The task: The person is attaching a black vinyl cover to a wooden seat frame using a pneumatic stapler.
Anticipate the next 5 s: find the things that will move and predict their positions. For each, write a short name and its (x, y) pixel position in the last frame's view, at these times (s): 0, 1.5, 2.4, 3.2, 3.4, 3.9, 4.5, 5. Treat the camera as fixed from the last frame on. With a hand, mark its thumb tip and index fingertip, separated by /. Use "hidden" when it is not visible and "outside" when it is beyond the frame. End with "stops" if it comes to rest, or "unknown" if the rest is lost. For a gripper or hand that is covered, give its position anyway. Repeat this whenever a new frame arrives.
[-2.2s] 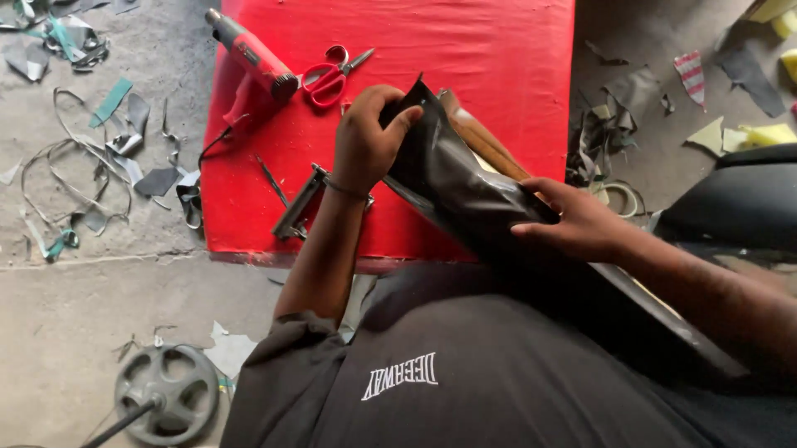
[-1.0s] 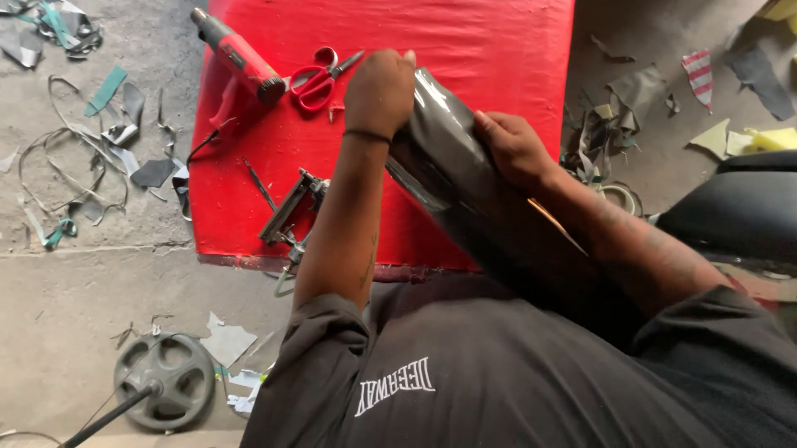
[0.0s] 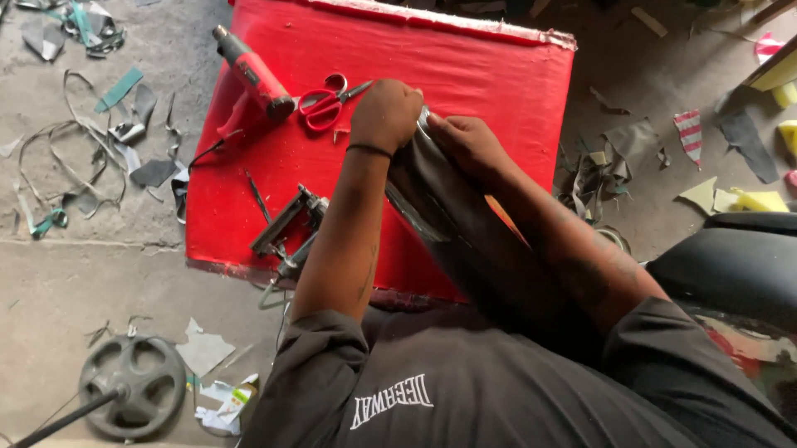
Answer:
wooden seat frame with black vinyl cover: (504, 249) (483, 260) (436, 296) (438, 322) (440, 325) (441, 323) (440, 329) (448, 319)
pneumatic stapler: (290, 227) (290, 227) (238, 262) (240, 268) (241, 265) (245, 273) (249, 291) (221, 206)
left hand: (419, 95)/(413, 115) (366, 105)/(372, 104) (249, 286)/(244, 276) (232, 292)/(220, 291) (237, 288)/(223, 289) (238, 298)/(226, 290) (242, 312)/(234, 307) (232, 233)/(219, 212)
right hand: (426, 120)/(429, 141) (408, 138)/(397, 119) (315, 241)/(310, 223) (296, 271)/(291, 250) (301, 270)/(301, 251) (305, 269)/(307, 263) (308, 265)/(309, 262) (334, 335)/(352, 307)

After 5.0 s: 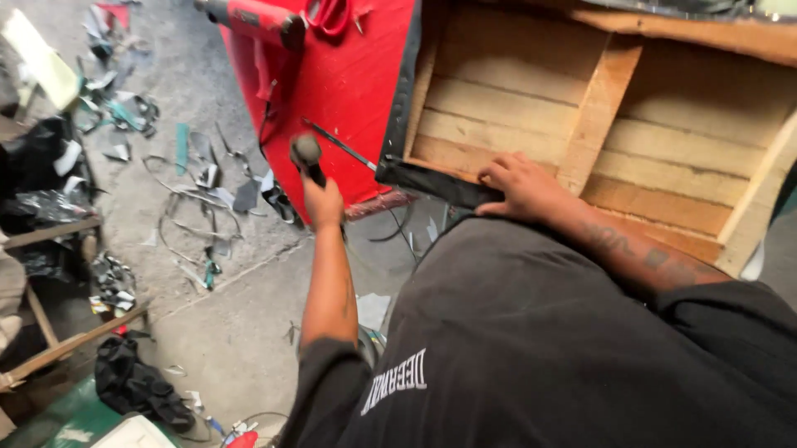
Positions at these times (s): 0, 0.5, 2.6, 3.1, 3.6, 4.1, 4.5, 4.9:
wooden seat frame with black vinyl cover: (598, 118) (600, 89) outside outside outside outside outside (597, 23)
pneumatic stapler: (309, 162) (338, 156) stops
left hand: (332, 179)/(311, 170) (459, 186)/(455, 153) unknown
right hand: (478, 209)/(480, 174) (499, 186)/(503, 175) outside outside outside outside outside (423, 72)/(446, 77)

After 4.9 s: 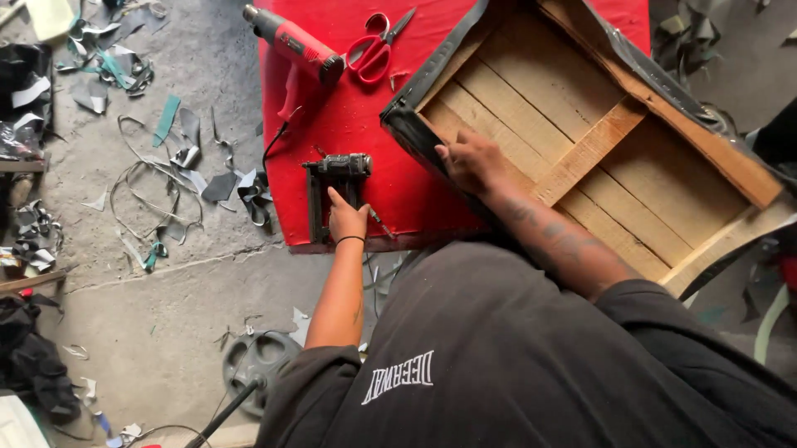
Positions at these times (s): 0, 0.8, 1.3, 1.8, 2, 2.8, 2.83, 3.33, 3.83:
wooden seat frame with black vinyl cover: (589, 152) (563, 180) (562, 176) (556, 173) (559, 169) (528, 137) stops
pneumatic stapler: (337, 189) (366, 181) (380, 188) (396, 196) (388, 200) (668, 328) (687, 340) outside (776, 259)
left hand: (369, 207)/(328, 187) (364, 202)/(354, 203) (379, 212)/(369, 209) (392, 219)/(382, 222) (393, 229)/(381, 223) (584, 322)/(599, 334) (599, 334)/(615, 347) outside (749, 278)/(712, 267)
right hand: (439, 148)/(457, 158) (419, 166)/(435, 177) (430, 154)/(433, 154) (453, 143)/(451, 126) (457, 139)/(455, 125) (684, 414)/(659, 346) (695, 434)/(685, 363) outside outside

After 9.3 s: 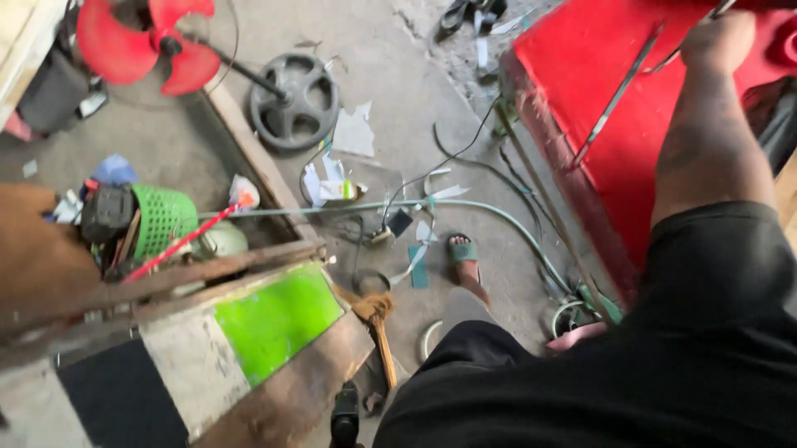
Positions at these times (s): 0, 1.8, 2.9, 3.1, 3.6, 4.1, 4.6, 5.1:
wooden seat frame with black vinyl cover: (782, 174) (782, 174) (782, 174) (782, 174) (782, 174) outside outside outside
pneumatic stapler: (346, 417) outside outside outside outside outside outside outside
dark strip of staples: (722, 9) (671, 40) stops
left hand: (101, 222)/(123, 234) (304, 47)/(315, 63) (333, 14)/(339, 36) (344, 13)/(354, 26) (440, 72)/(442, 72) (550, 79)/(562, 36) (693, 58)/(719, 13) outside
right hand: (713, 17)/(706, 31) (441, 35)/outside (329, 63)/(368, 24) (340, 40)/(388, 17) (547, 90)/(571, 87) (655, 189)/(737, 169) outside outside

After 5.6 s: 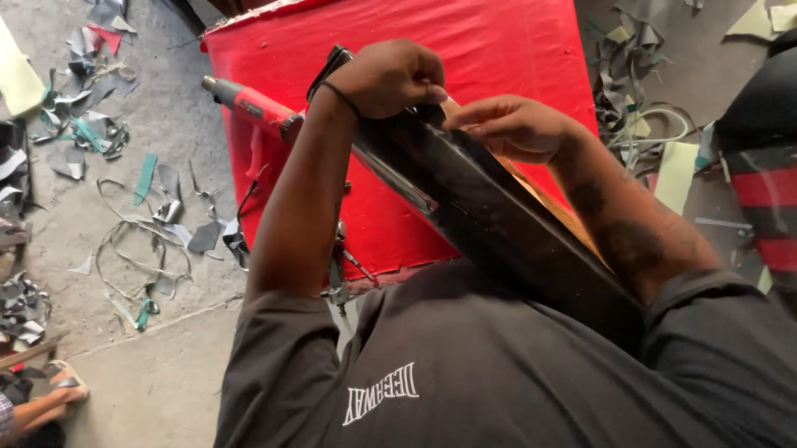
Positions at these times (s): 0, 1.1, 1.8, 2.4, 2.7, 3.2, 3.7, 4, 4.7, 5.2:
wooden seat frame with black vinyl cover: (492, 212) (501, 202) (501, 201) (508, 182) (525, 189) (506, 194) (516, 188) (509, 188) (526, 185) (522, 198)
pneumatic stapler: (337, 255) (337, 255) (337, 255) (337, 255) (337, 255) (337, 255) (337, 255) (337, 255) (315, 259) (317, 256)
left hand: (441, 97)/(437, 97) (456, 99)/(423, 95) (461, 90)/(438, 88) (480, 171)/(465, 123) (462, 55)/(436, 76) (363, 127)/(350, 111) (400, 161)/(417, 146) (386, 147)/(407, 141) (351, 268)/(307, 256) (324, 280)/(315, 281)
right hand: (474, 132)/(446, 125) (459, 79)/(470, 111) (454, 96)/(485, 125) (466, 89)/(477, 114) (465, 80)/(483, 109) (455, 96)/(481, 130) (477, 116)/(478, 130) (453, 119)/(466, 138) (399, 217)/(419, 219) (395, 223)/(414, 229)

